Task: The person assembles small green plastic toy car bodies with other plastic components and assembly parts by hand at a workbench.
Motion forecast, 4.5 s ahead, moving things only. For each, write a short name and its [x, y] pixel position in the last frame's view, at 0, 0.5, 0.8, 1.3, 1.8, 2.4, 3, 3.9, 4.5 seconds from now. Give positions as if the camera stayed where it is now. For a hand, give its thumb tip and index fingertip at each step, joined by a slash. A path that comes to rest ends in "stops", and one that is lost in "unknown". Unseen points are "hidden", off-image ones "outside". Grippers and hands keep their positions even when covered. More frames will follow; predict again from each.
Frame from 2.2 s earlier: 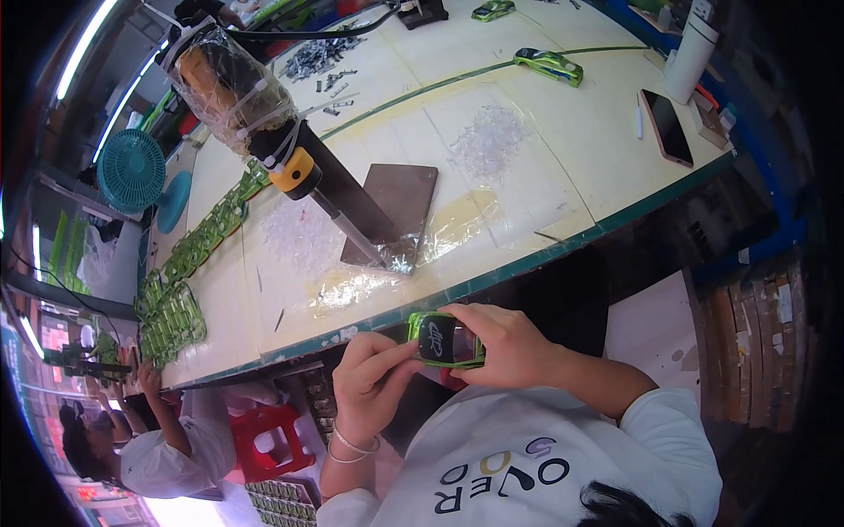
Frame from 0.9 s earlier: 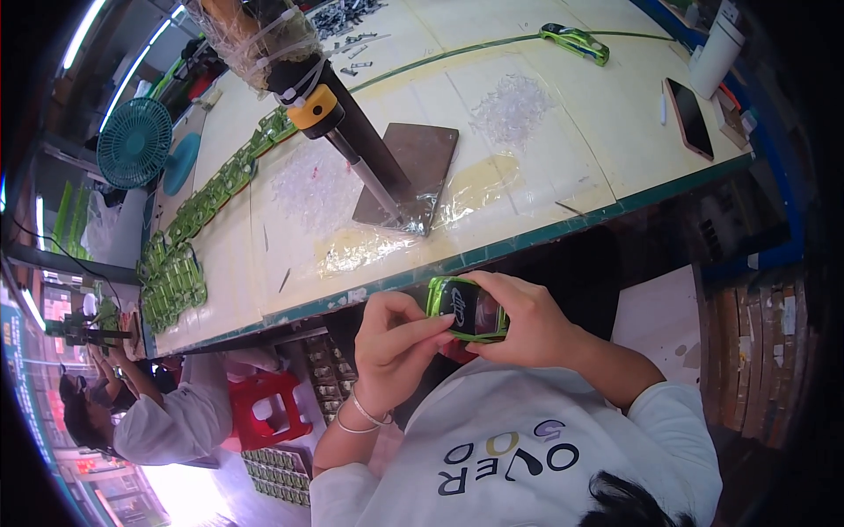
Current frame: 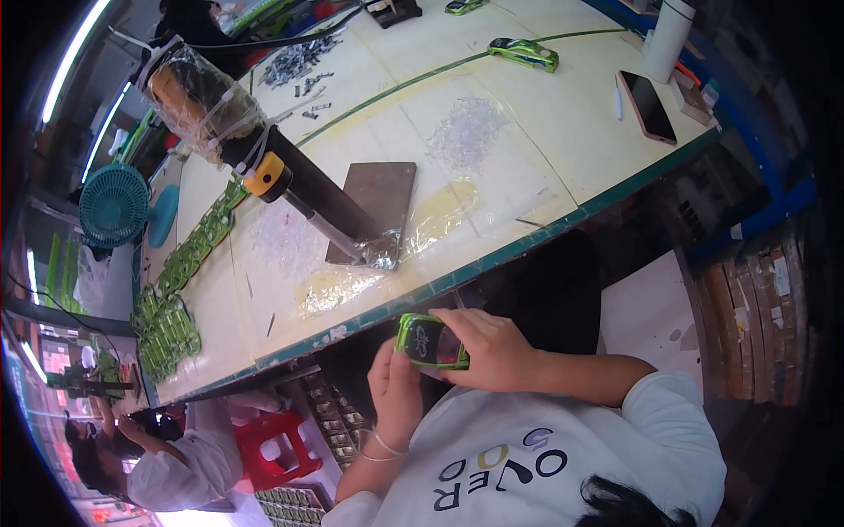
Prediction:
green toy car body: [433, 343] [444, 367] [447, 364] [447, 368] [449, 366] [443, 361] [449, 367] [443, 372] [414, 300]
left hand: [401, 356]/[411, 335] [393, 357]/[413, 351] [398, 353]/[418, 349] [403, 359]/[423, 354] [412, 357]/[431, 353] [425, 359]/[438, 350] [437, 369]/[443, 353] [427, 400]/[416, 327] [400, 340]/[372, 257]
right hand: [442, 370]/[438, 312] [509, 121]/[511, 116] [513, 156]/[515, 156] [545, 149]/[549, 149] [540, 146]/[547, 142] [462, 336]/[462, 336] [468, 341]/[466, 331] [449, 390]/[428, 323] [419, 243]/[370, 265]

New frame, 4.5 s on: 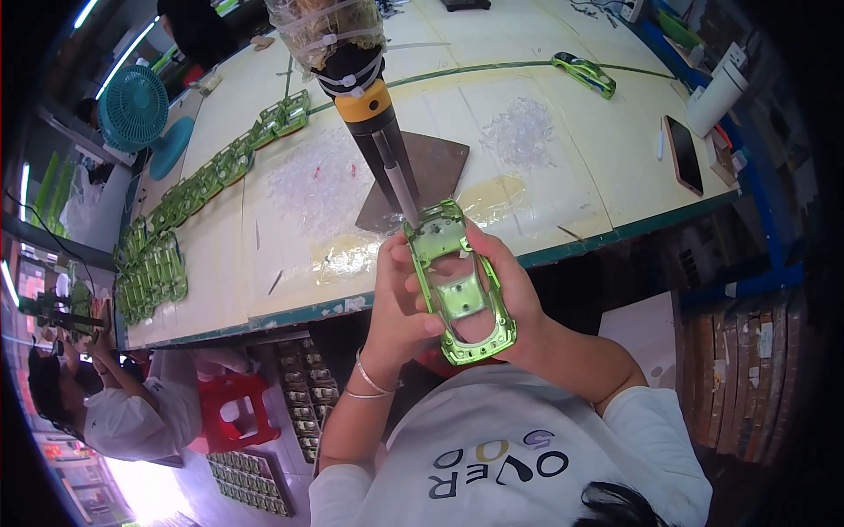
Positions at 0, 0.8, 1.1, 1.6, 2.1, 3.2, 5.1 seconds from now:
green toy car body: [458, 283] [477, 279] [482, 274] [475, 272] [476, 262] [501, 286] [584, 74]
green toy car body: [174, 267] [174, 267] [174, 267] [174, 267] [174, 267] [174, 267] [203, 274]
left hand: [447, 323]/[412, 231] [466, 312]/[426, 226] [478, 308]/[429, 225] [485, 334]/[403, 252] [490, 341]/[399, 251] [472, 349]/[419, 271] [173, 289]/[186, 283]
right hand: [475, 226]/[415, 237] [510, 225]/[434, 240] [502, 227]/[449, 224] [483, 216]/[436, 241] [478, 210]/[433, 246] [517, 241]/[469, 270] unknown

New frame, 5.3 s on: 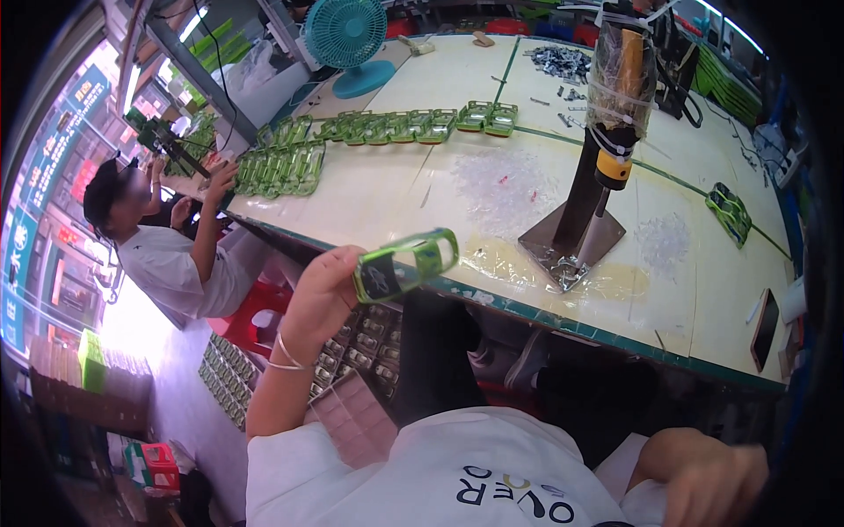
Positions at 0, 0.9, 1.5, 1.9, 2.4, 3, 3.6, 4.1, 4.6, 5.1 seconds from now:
green toy car body: [405, 265] [535, 380] [538, 394] [538, 403] [521, 423] [577, 432] [595, 398] [572, 374] [567, 373] [564, 395]
left hand: [351, 253]/[370, 259] [485, 205]/[485, 204] [480, 194]/[478, 193] [474, 207]/[471, 206] [461, 228]/[460, 225] [444, 241]/[448, 233] [551, 411]/[574, 391] [533, 390]/[554, 364] [516, 382]/[533, 360] [508, 346]/[520, 326]

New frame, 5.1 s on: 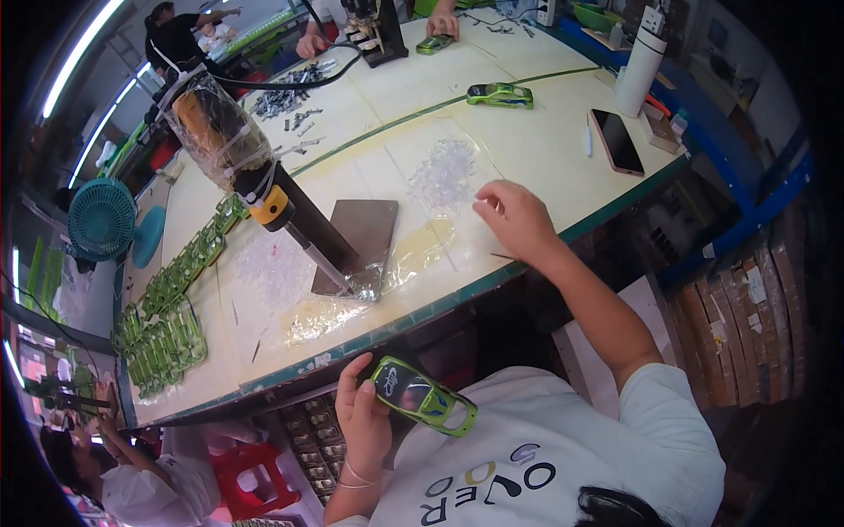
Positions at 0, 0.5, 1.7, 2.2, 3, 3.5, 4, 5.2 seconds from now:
green toy car body: [423, 397] [424, 398] [433, 384] [432, 385] [410, 377] [429, 379] [397, 324] [395, 325]
left hand: [370, 381]/[370, 355] [380, 385]/[379, 365] [413, 381]/[419, 369] [414, 388]/[418, 373] [400, 391]/[400, 384] [382, 389]/[389, 336] [387, 355]/[364, 288] [358, 343]/[362, 288]
right hand: [478, 209]/[486, 201] [485, 190]/[487, 188] [452, 355]/[455, 349] [455, 356]/[460, 354] [421, 409]/[395, 374] [428, 346]/[404, 322] [398, 279]/[373, 276] [404, 274]/[371, 290]

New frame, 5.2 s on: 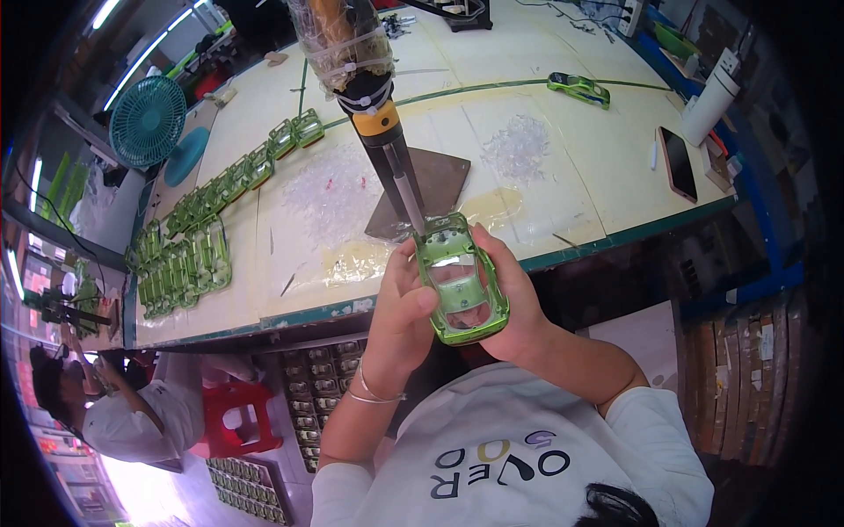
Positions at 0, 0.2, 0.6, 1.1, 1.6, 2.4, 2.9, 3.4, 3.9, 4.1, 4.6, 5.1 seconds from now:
green toy car body: [460, 279] [462, 277] [460, 274] [465, 264] [468, 257] [464, 269] [570, 284] [585, 113] [575, 74] stops
green toy car body: [219, 256] [219, 256] [219, 256] [219, 256] [219, 256] [219, 256] [219, 256] [219, 256] [219, 256] [218, 256] [374, 352] [473, 330]
left hand: [427, 288]/[428, 235] [429, 278]/[431, 232] [438, 292]/[422, 235] [460, 349]/[398, 253] [471, 365]/[401, 249] [474, 344]/[404, 247] [456, 361]/[470, 315] [310, 318]/[317, 307] [235, 288]/[225, 277] [242, 290]/[237, 286] [333, 329]/[343, 343] [327, 239]/[326, 236]
right hand: [480, 229]/[441, 238] [483, 227]/[443, 240] [475, 225]/[442, 239] [467, 218]/[429, 239] [476, 212]/[433, 238] [479, 215]/[433, 236] [590, 254]/[543, 262] [597, 132]/[590, 107] [582, 101]/[576, 73] [592, 137]/[589, 112] [442, 365]/[424, 329] [474, 366]/[472, 298]

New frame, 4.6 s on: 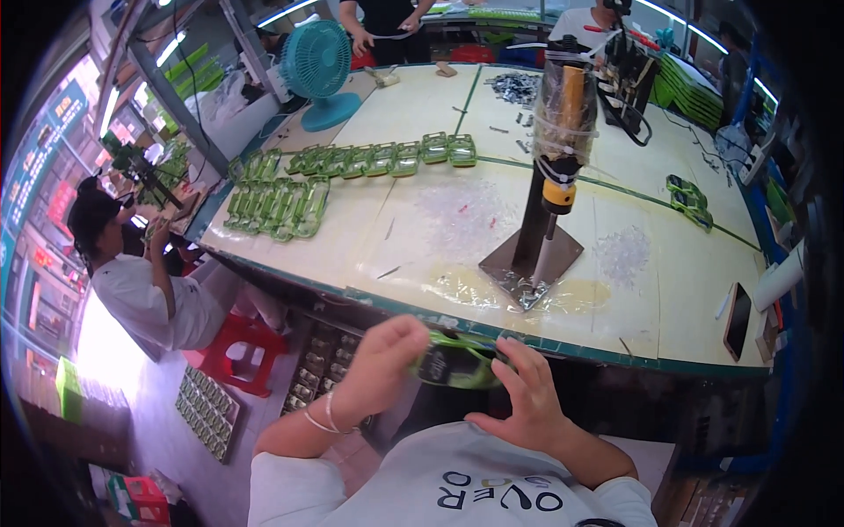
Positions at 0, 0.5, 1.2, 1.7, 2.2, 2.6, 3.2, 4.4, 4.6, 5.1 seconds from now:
green toy car body: [456, 362] [523, 385] [528, 385] [523, 397] [517, 365] [521, 364] [516, 371] [514, 381] [513, 379] [501, 383]
left hand: [423, 329]/[425, 344] [434, 253]/[434, 250] [408, 254]/[407, 253] [393, 249]/[390, 246] [445, 343]/[453, 321] [488, 376]/[502, 350] [482, 383]/[497, 358] [470, 361]/[493, 361] [471, 361]/[493, 362] [462, 363]/[484, 368]
right hand: [486, 401]/[496, 364] [504, 416]/[533, 360] [508, 417]/[537, 363] [503, 426]/[534, 376] [502, 401]/[532, 341] [507, 393]/[539, 336] [505, 403]/[527, 346] [641, 292]/[645, 290] [643, 288]/[645, 288] [652, 282]/[652, 278]

